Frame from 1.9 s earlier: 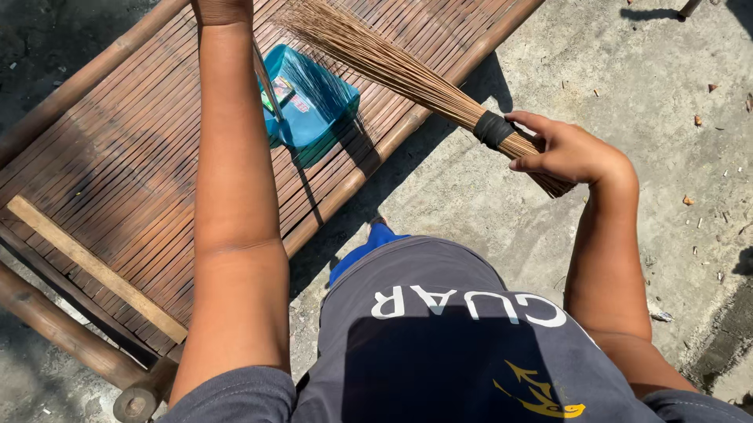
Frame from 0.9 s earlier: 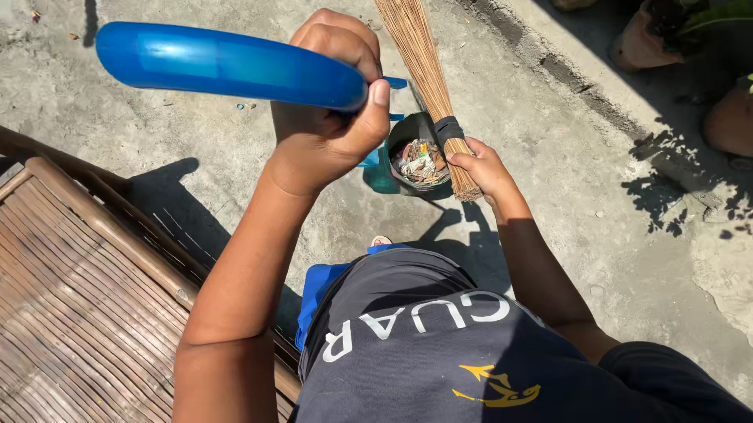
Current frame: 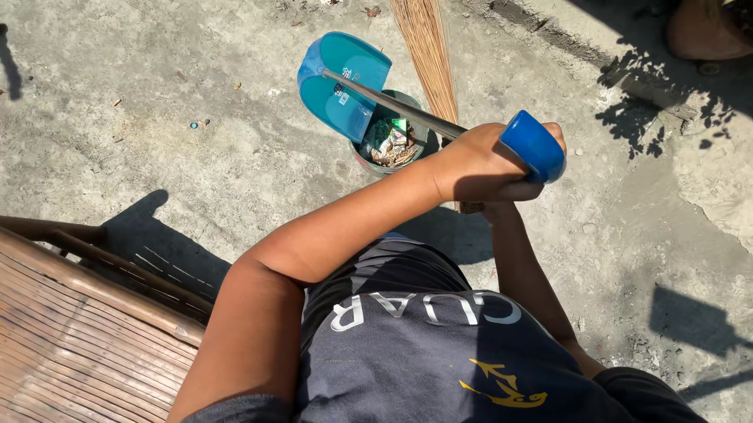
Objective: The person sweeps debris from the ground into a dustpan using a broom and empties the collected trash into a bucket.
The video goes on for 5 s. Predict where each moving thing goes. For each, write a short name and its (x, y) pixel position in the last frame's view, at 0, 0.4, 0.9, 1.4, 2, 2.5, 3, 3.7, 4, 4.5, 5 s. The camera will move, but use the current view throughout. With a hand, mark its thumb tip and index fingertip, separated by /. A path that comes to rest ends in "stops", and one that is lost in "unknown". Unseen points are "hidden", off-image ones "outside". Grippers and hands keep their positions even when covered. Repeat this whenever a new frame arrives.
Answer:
blue long-handled dustpan: (345, 88) (178, 108) (83, 142) (83, 71) outside outside outside outside outside outside outside
stick broom: (432, 73) (328, 118) (148, 137) (196, 45) (332, 11) outside outside outside outside outside outside
left hand: (531, 190)/(536, 170) (279, 75)/(263, 65) (117, 137)/(108, 137) (103, 75)/(92, 75) outside outside outside outside outside outside outside
right hand: (493, 148)/(483, 133) (341, 130)/(337, 135) (191, 144)/(192, 152) (227, 69)/(228, 78) (302, 42)/(319, 55) outside/(232, 0) outside outside outside outside outside

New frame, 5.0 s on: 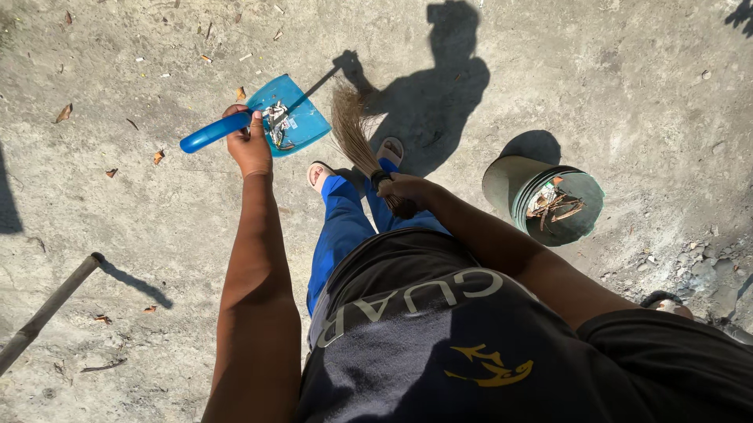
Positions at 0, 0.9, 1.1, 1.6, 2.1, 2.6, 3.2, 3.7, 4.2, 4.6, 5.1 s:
blue long-handled dustpan: (284, 118) (408, 132) (412, 134) (454, 91) (426, 72) (314, 54) outside outside outside outside outside
stick broom: (365, 153) (446, 202) (453, 188) (495, 148) (525, 96) (386, 95) (552, 16) outside outside outside outside
left hand: (260, 112)/(247, 107) (405, 154)/(400, 144) (412, 133)/(406, 124) (443, 77)/(437, 67) (370, 61)/(359, 50) (280, 23)/(268, 14) outside outside outside outside outside
right hand: (383, 191)/(387, 185) (459, 243)/(456, 238) (472, 252)/(469, 232) (494, 192)/(492, 183) (522, 155)/(526, 141) (431, 145)/(423, 138) (526, 57)/(530, 60) (515, 78)/(517, 61) (493, 64)/(488, 62) (471, 45)/(472, 35) (443, 42)/(440, 28)

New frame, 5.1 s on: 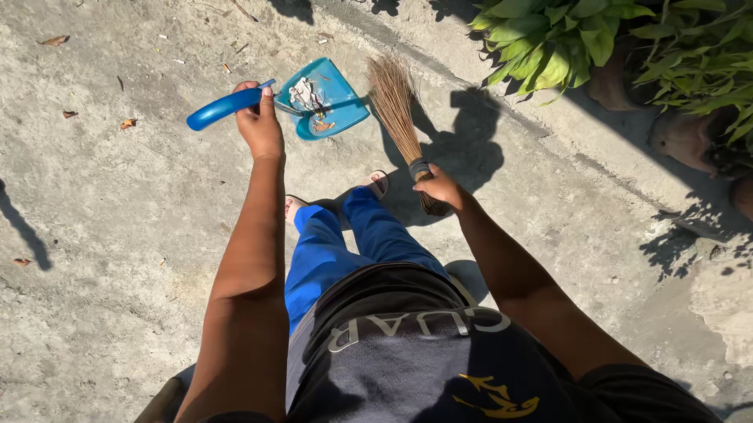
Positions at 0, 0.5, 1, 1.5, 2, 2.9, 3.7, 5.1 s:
blue long-handled dustpan: (318, 101) (231, 150) (152, 207) (149, 207) (140, 223) (117, 225) (109, 132) (127, 185)
stick broom: (404, 132) (349, 113) (280, 157) (261, 156) (281, 174) (210, 188) (245, 111) (205, 114)
left hand: (268, 90)/(257, 85) (162, 184)/(152, 182) (112, 211)/(101, 212) (103, 200)/(92, 201) (104, 237)/(92, 239) (85, 230)/(73, 232) (65, 144)/(55, 145) (116, 198)/(103, 203)
right hand: (415, 188)/(420, 173) (382, 173)/(392, 147) (322, 195)/(334, 163) (292, 198)/(301, 171) (315, 223)/(330, 189) (243, 215)/(254, 192) (276, 147)/(285, 136) (263, 106)/(265, 87)

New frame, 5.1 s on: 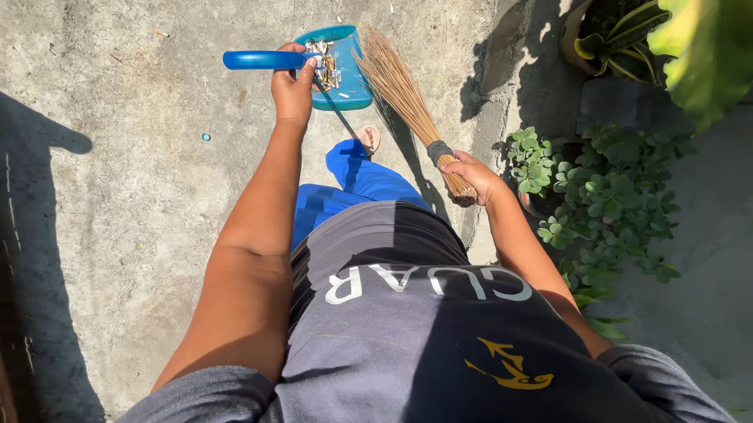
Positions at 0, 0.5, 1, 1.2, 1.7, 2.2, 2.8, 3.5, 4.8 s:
blue long-handled dustpan: (329, 68) (244, 226) (215, 285) (212, 268) (177, 205) (40, 137) outside outside outside
stick broom: (412, 112) (279, 189) (266, 161) (250, 199) (186, 115) (88, 57) (5, 9) outside outside
left hand: (314, 62)/(302, 48) (207, 261)/(195, 256) (203, 339)/(193, 338) (200, 330)/(189, 329) (156, 292)/(145, 290) (18, 212)/(3, 210) outside outside outside
right hand: (445, 169)/(450, 154) (335, 203)/(331, 212) (309, 178)/(312, 184) (288, 184)/(292, 194) (234, 123)/(238, 133) (141, 77)/(148, 87) (53, 46)/(59, 58) outside outside

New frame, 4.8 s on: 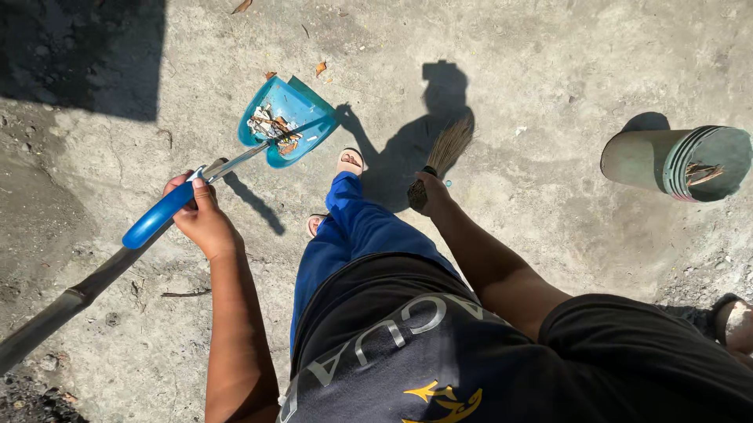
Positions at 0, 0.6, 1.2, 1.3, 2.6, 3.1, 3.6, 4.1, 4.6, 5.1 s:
blue long-handled dustpan: (284, 122) (229, 77) (87, 31) (78, 22) (48, 0) outside outside outside outside outside
stick broom: (440, 159) (389, 92) (303, 69) (305, 67) (231, 32) (192, 34) outside outside outside outside
left hand: (195, 180)/(186, 178) (131, 117)/(119, 114) (35, 32)/(19, 25) (37, 20)/(21, 11) outside outside outside outside outside outside
right hand: (415, 173)/(417, 178) (372, 134)/(375, 134) (286, 112)/(300, 112) (285, 113)/(302, 114) (241, 98)/(261, 88) (220, 80)/(234, 80) (300, 10)/(320, 17) outside outside outside

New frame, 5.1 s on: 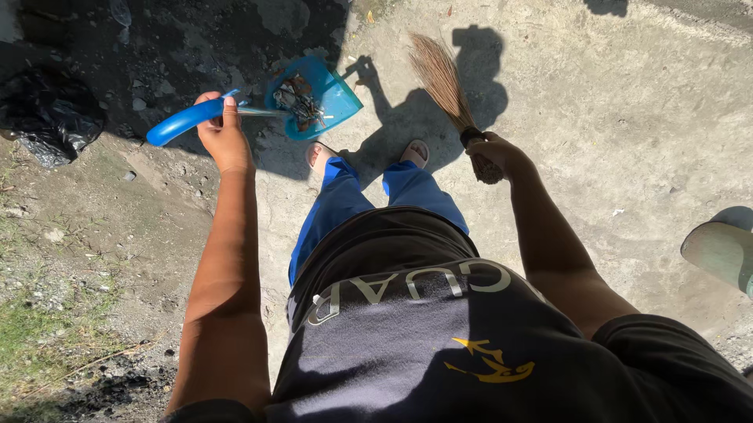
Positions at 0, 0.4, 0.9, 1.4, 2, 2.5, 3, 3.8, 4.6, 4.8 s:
blue long-handled dustpan: (308, 101) (249, 114) (207, 139) (188, 167) (206, 135) (281, 5) outside outside outside outside
stick broom: (453, 103) (334, 131) (361, 58) (283, 139) (295, 119) (476, 42) (399, 9) outside outside outside
left hand: (231, 98)/(221, 93) (208, 99)/(197, 96) (144, 161)/(132, 161) (144, 167)/(132, 169) (142, 148)/(130, 144) (213, 13)/(202, 7) outside outside outside outside
right hand: (466, 153)/(473, 141) (369, 171)/(372, 162) (367, 108)/(374, 95) (347, 159)/(345, 129) (343, 150)/(344, 131) (448, 84)/(459, 83) (447, 68)/(448, 60) (449, 46)/(464, 38) outside outside

